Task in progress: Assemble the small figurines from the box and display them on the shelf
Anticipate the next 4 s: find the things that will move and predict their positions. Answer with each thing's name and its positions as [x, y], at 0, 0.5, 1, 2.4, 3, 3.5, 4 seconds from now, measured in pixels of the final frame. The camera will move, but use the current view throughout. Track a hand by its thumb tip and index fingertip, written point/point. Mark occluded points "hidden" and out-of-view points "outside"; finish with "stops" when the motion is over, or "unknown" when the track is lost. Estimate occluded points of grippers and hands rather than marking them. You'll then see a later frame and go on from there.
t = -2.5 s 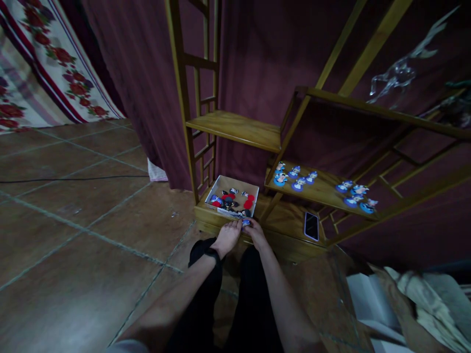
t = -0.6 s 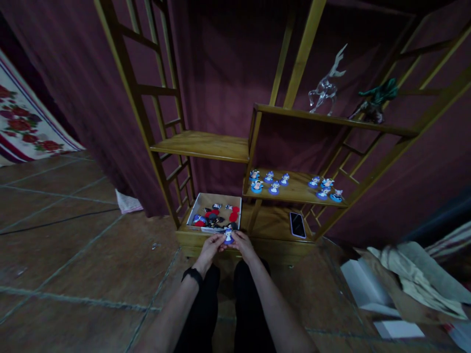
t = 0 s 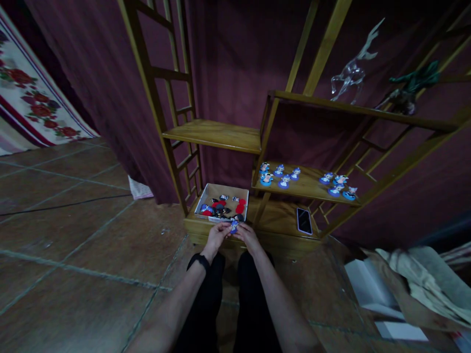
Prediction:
purple and white figurine with round base: [234, 227] [236, 226] [241, 226] [299, 184] stops
small purple and white figurine: [206, 208] [206, 208] [206, 208] [206, 208] [206, 208] [206, 208] [224, 195]
left hand: [233, 228]/[232, 227] [235, 230]/[233, 227] [233, 228]/[232, 219] [226, 227]/[225, 224] [203, 200]/[201, 197] [198, 194]/[196, 190] [203, 192]/[203, 191]
right hand: [237, 226]/[234, 225] [235, 230]/[233, 226] [244, 228]/[243, 223] [302, 190]/[306, 183] [231, 205]/[227, 205] [207, 211]/[207, 206] [225, 196]/[223, 193]

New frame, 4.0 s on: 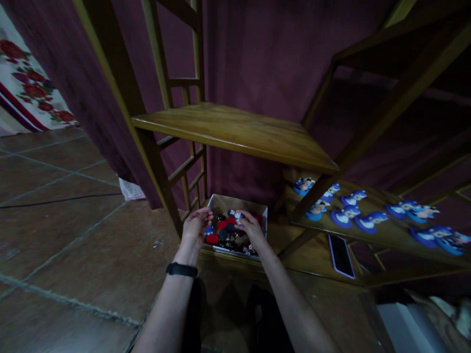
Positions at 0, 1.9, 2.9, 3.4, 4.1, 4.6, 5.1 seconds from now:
small purple and white figurine: [238, 217] hidden hidden hidden [265, 211] [265, 211] [261, 214]
left hand: [209, 213]/[209, 209] [245, 235]/[246, 237] [225, 232]/[225, 229] unknown

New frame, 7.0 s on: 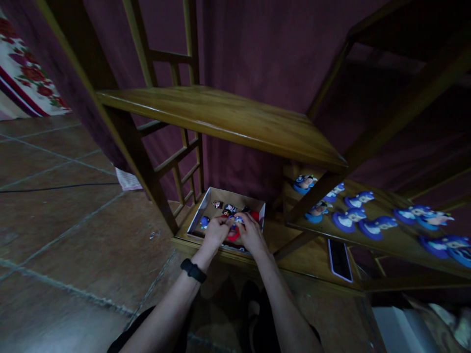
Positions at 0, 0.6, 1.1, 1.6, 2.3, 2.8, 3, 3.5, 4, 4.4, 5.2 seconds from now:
small purple and white figurine: [238, 221] [240, 220] [239, 223] [247, 225] [252, 228] [246, 224] [242, 222] [240, 222] [239, 227] [241, 225] [243, 224]
round purple figurine base: [235, 223] [238, 224] [238, 228] [247, 226] [252, 230] [244, 226] [241, 225] [241, 229] [239, 232] [240, 228] [242, 228]
left hand: [236, 219]/[236, 225] [239, 227]/[237, 225] [241, 228]/[237, 224] [241, 232]/[245, 220] [240, 232]/[248, 223] [243, 228]/[244, 225] [243, 229]/[239, 225] [238, 226]/[236, 223] stops
right hand: [239, 224]/[233, 215] [239, 226]/[239, 220] [240, 229]/[238, 226] [245, 230]/[246, 219] [248, 231]/[251, 219] [245, 230]/[245, 221] [244, 229]/[242, 223] [245, 226]/[245, 219] [246, 228]/[244, 222] [246, 227]/[244, 227] [247, 226]/[246, 222]

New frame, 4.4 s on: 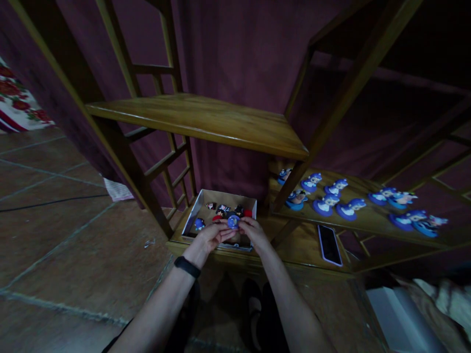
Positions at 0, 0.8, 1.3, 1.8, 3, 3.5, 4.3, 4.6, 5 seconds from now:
small purple and white figurine: [233, 222] [234, 220] [237, 223] [234, 217] [234, 219] [234, 218] [233, 218] [233, 221] [232, 239]
round purple figurine base: [233, 225] [234, 224] [235, 228] [231, 221] [233, 225] [234, 223] [232, 227] [232, 230] [230, 250]
left hand: [230, 225]/[230, 222] [232, 222]/[229, 221] [232, 222]/[231, 223] [230, 224]/[226, 222] [233, 225]/[229, 219] [235, 222]/[232, 219] [233, 222]/[230, 220] [232, 225]/[231, 226] [231, 243]/[230, 243]
right hand: [237, 223]/[236, 223] [239, 222]/[237, 218] [238, 224]/[236, 220] [234, 223]/[234, 216] [235, 224]/[234, 221] [235, 223]/[234, 221] [236, 221]/[233, 221] [235, 224]/[231, 228] [234, 244]/[229, 248]

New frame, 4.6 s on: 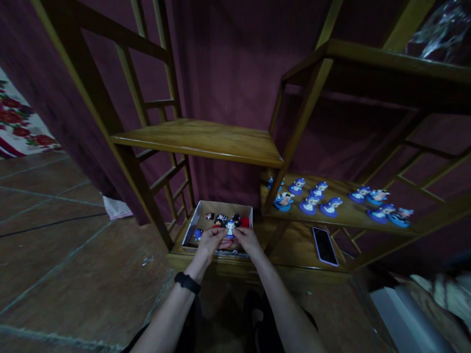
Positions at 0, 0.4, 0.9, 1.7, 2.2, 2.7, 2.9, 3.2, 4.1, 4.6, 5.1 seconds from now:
small purple and white figurine: [230, 227] [230, 244] [234, 282] stops
round purple figurine base: [230, 236] [229, 255] [234, 296] [233, 294] [233, 296] [232, 296] [233, 296] [234, 294] [235, 289] [231, 286] [241, 283]
left hand: [229, 232]/[228, 232] [229, 248]/[228, 248] [235, 291]/[232, 284] [234, 292]/[231, 286] [231, 290]/[230, 285] [231, 288]/[230, 285] [231, 287]/[231, 283] [235, 289]/[234, 284] [240, 289]/[234, 282] [236, 290]/[231, 274] [229, 290]/[230, 278]
right hand: [232, 230]/[229, 234] [232, 249]/[228, 254] [235, 291]/[232, 285] [232, 299]/[230, 290] [236, 292]/[235, 282] [235, 293]/[235, 289] [237, 290]/[236, 287] [237, 289]/[237, 287] [233, 292]/[235, 286] [235, 293]/[233, 281] [233, 288]/[233, 272]

